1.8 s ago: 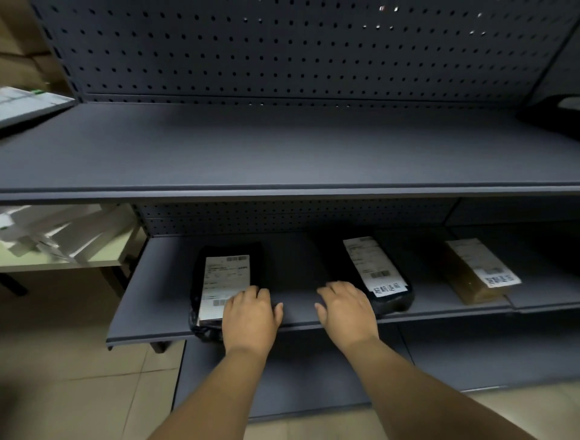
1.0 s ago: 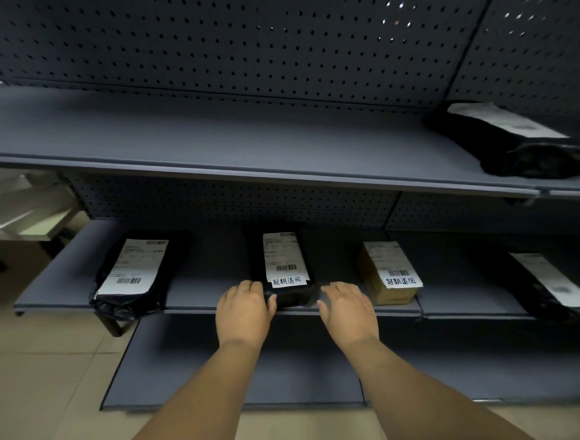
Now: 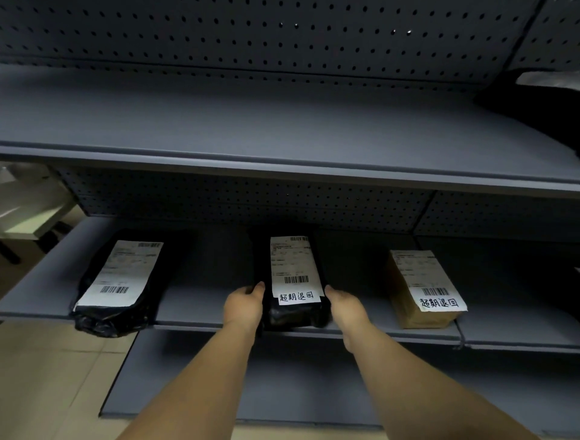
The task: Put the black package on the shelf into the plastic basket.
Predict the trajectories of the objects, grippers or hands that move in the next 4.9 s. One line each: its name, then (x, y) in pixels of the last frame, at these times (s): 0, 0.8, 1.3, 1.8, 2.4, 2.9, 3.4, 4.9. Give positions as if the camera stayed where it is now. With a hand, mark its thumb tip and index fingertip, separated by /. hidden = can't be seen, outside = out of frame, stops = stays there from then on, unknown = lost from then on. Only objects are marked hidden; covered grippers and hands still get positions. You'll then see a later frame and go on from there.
black package with handwritten label: (295, 277) (298, 275) (311, 275) (331, 288) (445, 318) outside outside hidden
left hand: (260, 280)/(259, 289) (267, 280)/(261, 274) (275, 288)/(270, 272) (289, 303)/(285, 287) (385, 307)/(382, 292) outside outside unknown
right hand: (326, 286)/(321, 296) (320, 280)/(307, 289) (330, 277)/(321, 285) (350, 289)/(342, 299) (473, 329)/(453, 336) outside unknown

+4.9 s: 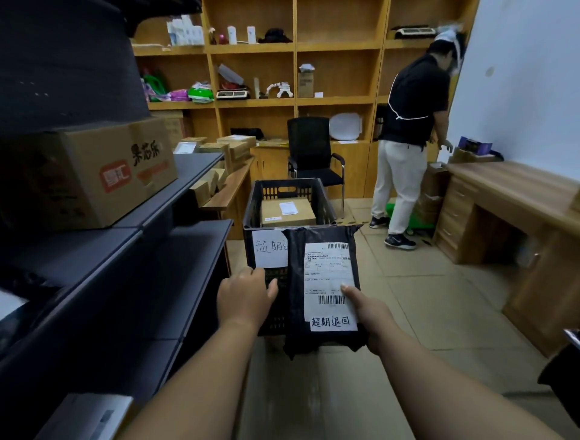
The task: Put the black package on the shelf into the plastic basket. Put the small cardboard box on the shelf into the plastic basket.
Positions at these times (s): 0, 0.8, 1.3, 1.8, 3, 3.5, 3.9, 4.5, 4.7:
black package with handwritten label: (324, 289) (311, 201) (305, 187) (294, 186) (284, 205) stops
left hand: (271, 275)/(259, 279) (282, 185)/(276, 194) (286, 180)/(287, 188) (280, 182)/(281, 184) (268, 202)/(268, 205) (268, 200)/(267, 204) (269, 185)/(267, 190) (256, 200)/(248, 204) (243, 216)/(235, 221)
right hand: (336, 288)/(336, 301) (320, 198)/(319, 208) (312, 186)/(313, 195) (301, 185)/(301, 194) (289, 202)/(292, 208) (291, 198)/(292, 202) (291, 189)/(294, 192) (277, 197)/(277, 200) (263, 205)/(261, 205)

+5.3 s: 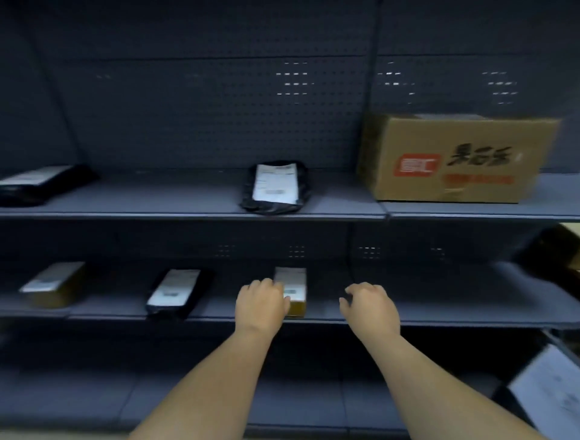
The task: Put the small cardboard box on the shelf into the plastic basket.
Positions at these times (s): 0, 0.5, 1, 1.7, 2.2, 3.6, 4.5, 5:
small cardboard box with handwritten label: (54, 283) (54, 283) (54, 283) (54, 283) (54, 283) (61, 281) (31, 274) (38, 277)
left hand: (287, 291)/(276, 292) (98, 325)/(90, 323) outside outside outside (46, 274)/(47, 281) (11, 272)/(20, 273) (17, 269)/(28, 274)
right hand: (342, 291)/(346, 281) (173, 314)/(182, 306) (49, 337)/(65, 326) (8, 306)/(22, 301) (25, 292)/(37, 289) (79, 276)/(71, 283) (37, 275)/(43, 279) (42, 280)/(46, 285)

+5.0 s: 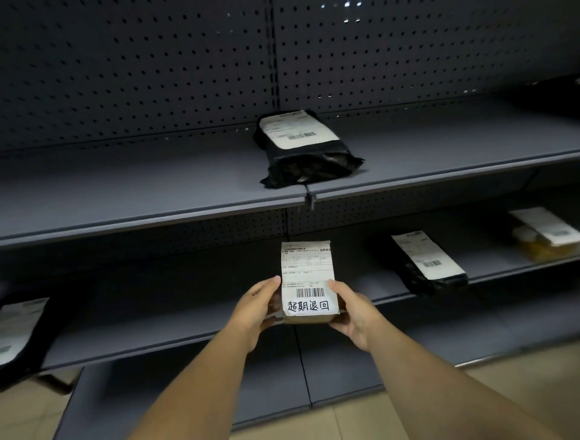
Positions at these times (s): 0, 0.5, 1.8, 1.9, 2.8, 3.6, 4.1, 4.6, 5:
small cardboard box with handwritten label: (308, 281) (495, 292) outside outside outside outside outside outside outside
left hand: (280, 278)/(284, 281) (438, 270)/(425, 270) outside outside outside outside outside outside outside
right hand: (326, 284)/(320, 289) (521, 301)/(502, 309) outside outside outside outside outside outside outside

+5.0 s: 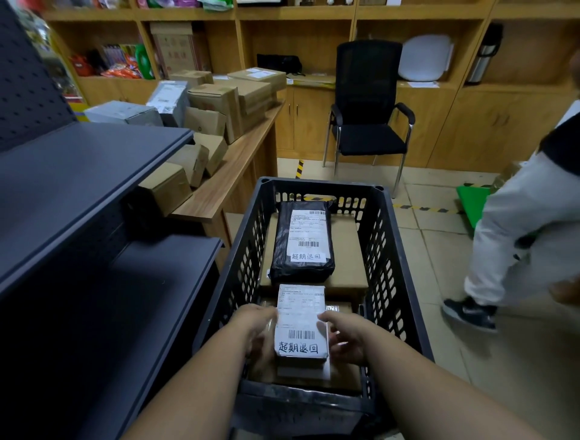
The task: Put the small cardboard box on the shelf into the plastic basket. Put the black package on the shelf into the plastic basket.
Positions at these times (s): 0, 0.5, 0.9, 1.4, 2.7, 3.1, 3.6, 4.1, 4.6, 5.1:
left hand: (276, 311)/(276, 316) (259, 309)/(247, 300) (194, 364)/(181, 355) outside unknown
right hand: (315, 321)/(320, 331) (312, 309)/(318, 297) (257, 346)/(262, 332) outside unknown

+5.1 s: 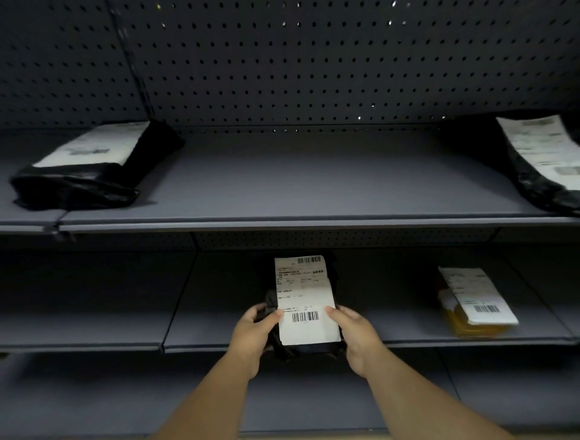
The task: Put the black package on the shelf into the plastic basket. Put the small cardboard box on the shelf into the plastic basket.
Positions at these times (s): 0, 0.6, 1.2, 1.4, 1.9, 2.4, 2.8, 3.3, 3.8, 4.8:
left hand: (280, 311)/(275, 304) (282, 323)/(277, 310) (286, 312)/(284, 308) (286, 310)/(279, 308) (283, 310)/(275, 310) (277, 303)/(264, 298) (311, 317)/(302, 302) (384, 328)/(369, 315) (502, 336)/(475, 323) (458, 301)/(445, 314)
right hand: (323, 310)/(323, 306) (327, 321)/(327, 309) (325, 311)/(329, 310) (322, 310)/(326, 310) (318, 312)/(323, 311) (332, 302)/(341, 299) (349, 321)/(354, 303) (429, 335)/(431, 315) (554, 338)/(546, 314) (508, 306)/(501, 306)

